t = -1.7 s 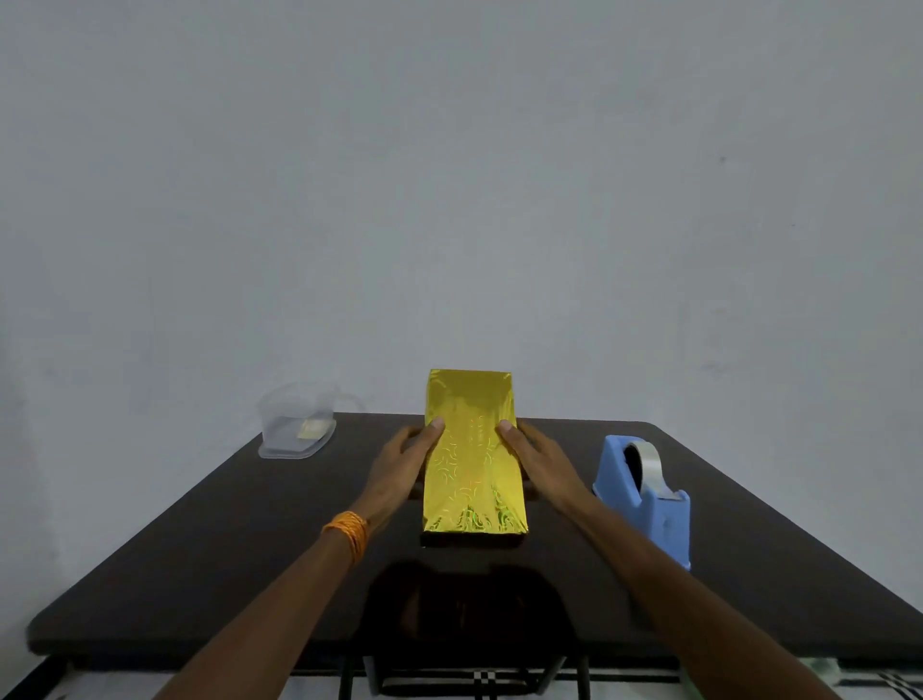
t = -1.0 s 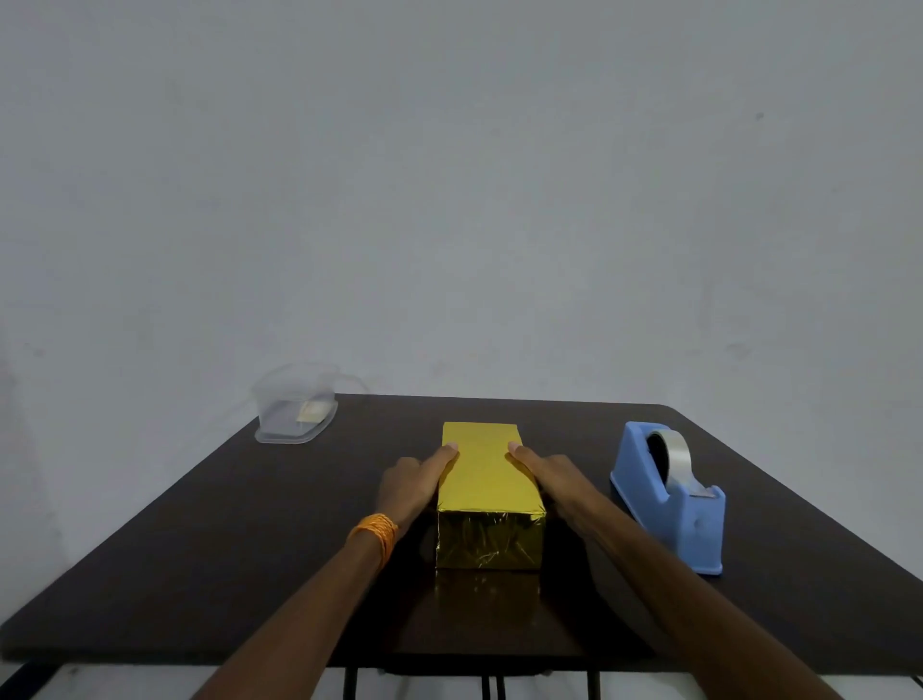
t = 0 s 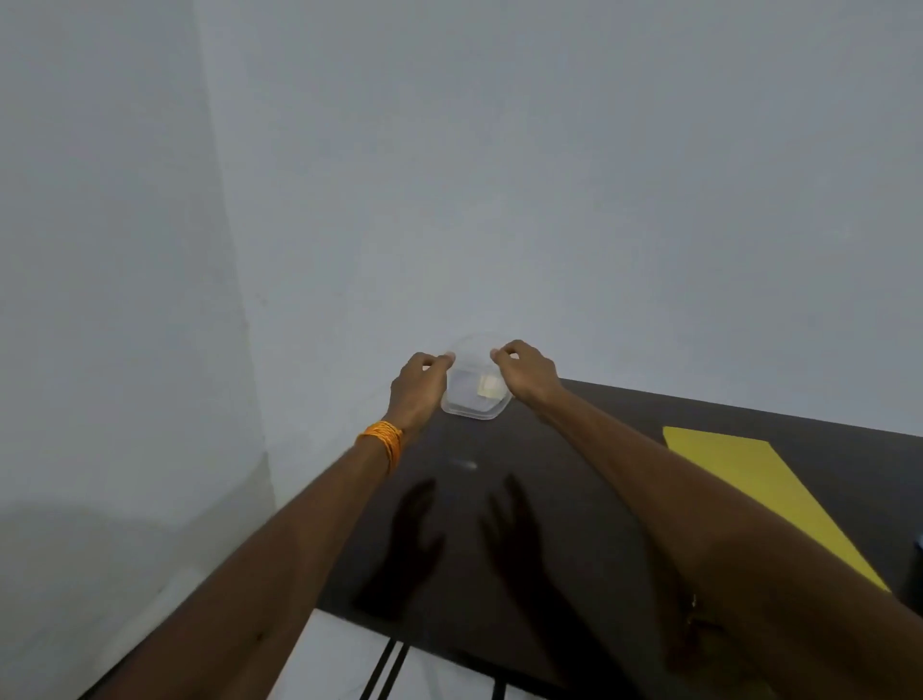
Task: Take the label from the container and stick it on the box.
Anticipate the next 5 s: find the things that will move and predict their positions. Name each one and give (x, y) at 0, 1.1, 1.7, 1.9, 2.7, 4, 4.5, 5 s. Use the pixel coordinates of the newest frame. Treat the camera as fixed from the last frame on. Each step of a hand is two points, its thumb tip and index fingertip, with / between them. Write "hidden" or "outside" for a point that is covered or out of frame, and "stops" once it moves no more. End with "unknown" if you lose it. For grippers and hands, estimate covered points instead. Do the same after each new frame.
clear plastic container: (476, 374) (478, 444) stops
small printed label with yellow backing: hidden hidden hidden hidden (476, 409) (850, 525) (886, 562) outside
left hand: (447, 351)/(443, 363) (444, 408)/(449, 430) (393, 358)/(406, 374) (403, 358)/(419, 372) (430, 369)/(438, 375) (814, 522)/(823, 505) (856, 560)/(853, 556) (888, 583)/(902, 575)
right hand: (496, 347)/(497, 355) (506, 429)/(503, 441) (478, 451)/(496, 442) (473, 461)/(481, 439) (483, 410)/(505, 409) (848, 538)/(823, 525) (894, 578)/(862, 566) (912, 580)/(899, 577)

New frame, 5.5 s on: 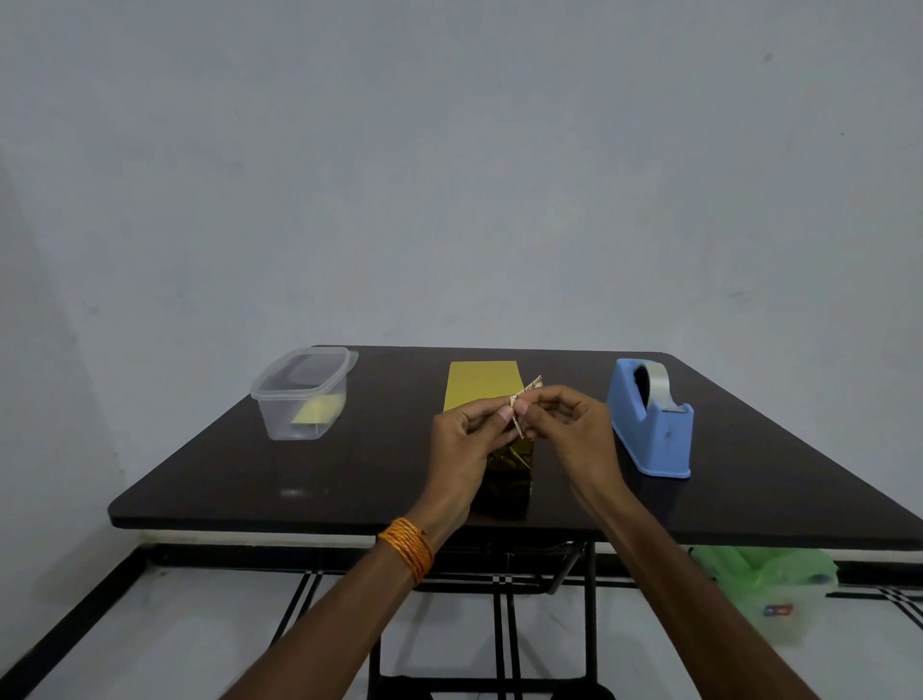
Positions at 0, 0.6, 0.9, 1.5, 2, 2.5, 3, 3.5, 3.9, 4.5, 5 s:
small printed label with yellow backing: (522, 401) (527, 412) (528, 418) (527, 417) (528, 421) (530, 425) (528, 429) (527, 423) (523, 426) stops
left hand: (509, 410)/(518, 398) (516, 422)/(527, 411) (516, 426)/(528, 415) (512, 419)/(517, 424) (519, 424)/(523, 423) (521, 422)/(523, 426) (521, 420)/(520, 430) (518, 423)/(522, 423) (521, 421)/(519, 418) (518, 421)/(522, 418) (516, 425)/(514, 419)
right hand: (521, 405)/(519, 402) (525, 412)/(525, 412) (528, 416)/(526, 420) (528, 414)/(524, 417) (530, 417)/(526, 420) (529, 424)/(527, 425) (526, 425)/(525, 428) (531, 436)/(526, 419) stops

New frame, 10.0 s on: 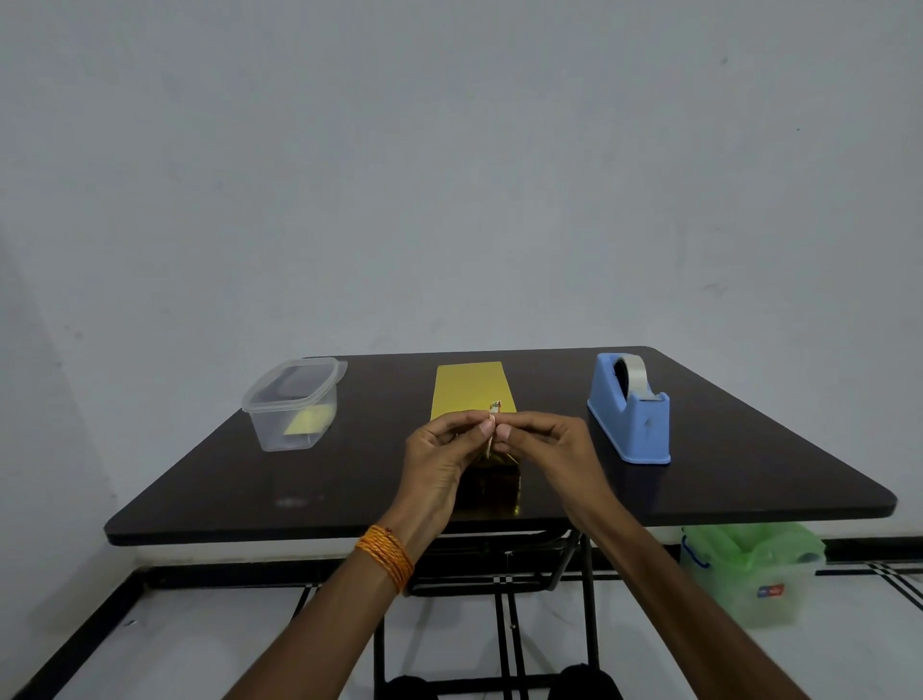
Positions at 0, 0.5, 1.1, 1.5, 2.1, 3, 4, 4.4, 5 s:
right hand: (504, 430)/(494, 412) (506, 432)/(496, 414) (502, 430)/(494, 420) (505, 424)/(495, 427) (503, 425)/(498, 426) (504, 423)/(497, 428) (505, 429)/(500, 430) stops

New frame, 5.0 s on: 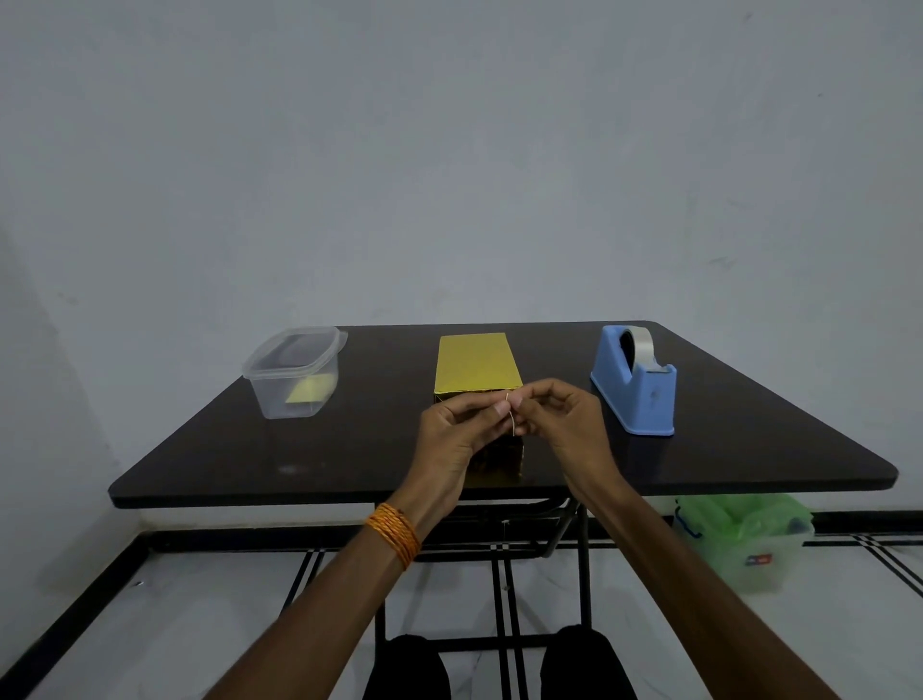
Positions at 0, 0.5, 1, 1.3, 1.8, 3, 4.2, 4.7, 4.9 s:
small printed label with yellow backing: (511, 410) (512, 410) (515, 416) (513, 416) (514, 413) (512, 416) (532, 375) stops
left hand: (505, 407)/(508, 395) (507, 409)/(512, 397) (511, 400)/(511, 403) (506, 398)/(508, 405) (505, 401)/(508, 406) (504, 403)/(508, 403) (519, 385)/(531, 380) (519, 382)/(524, 362) (516, 386)/(528, 377)
right hand: (515, 399)/(512, 400) (518, 401)/(514, 404) (521, 404)/(517, 407) (517, 405)/(513, 409) (519, 406)/(515, 406) (518, 406)/(512, 405) (530, 390)/(525, 384) stops

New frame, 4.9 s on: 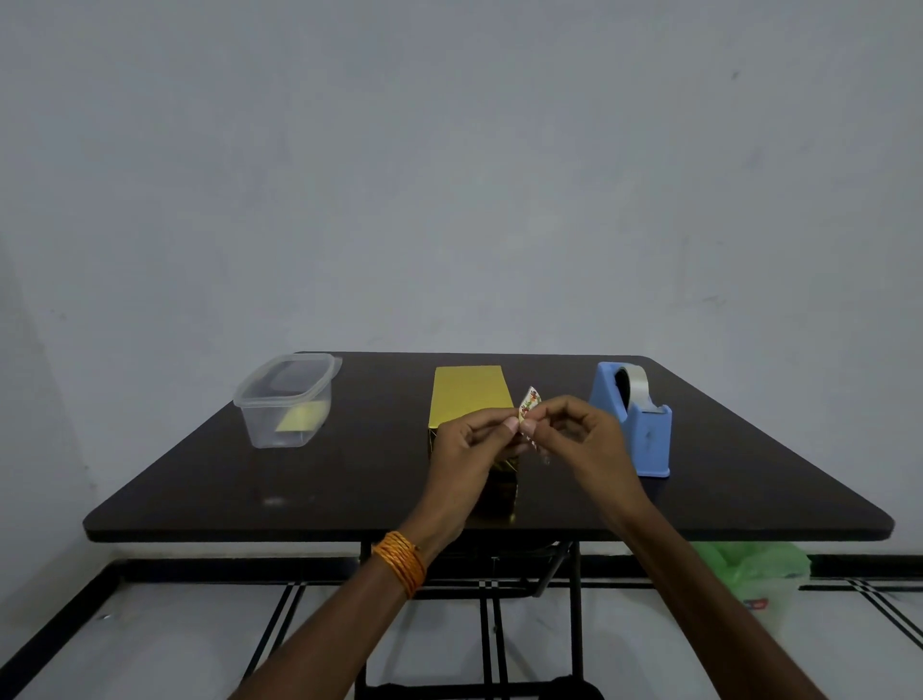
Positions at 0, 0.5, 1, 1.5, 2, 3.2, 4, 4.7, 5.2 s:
small printed label with yellow backing: (529, 410) (532, 420) (532, 425) (535, 427) (533, 423) (532, 425) (507, 461) (496, 457) (498, 460)
left hand: (512, 424)/(524, 414) (515, 428)/(531, 423) (517, 431)/(533, 429) (525, 434)/(531, 423) (522, 435)/(528, 423) (523, 433)/(525, 434) (519, 429)/(517, 428) (508, 425)/(508, 418) (507, 428)/(507, 423)

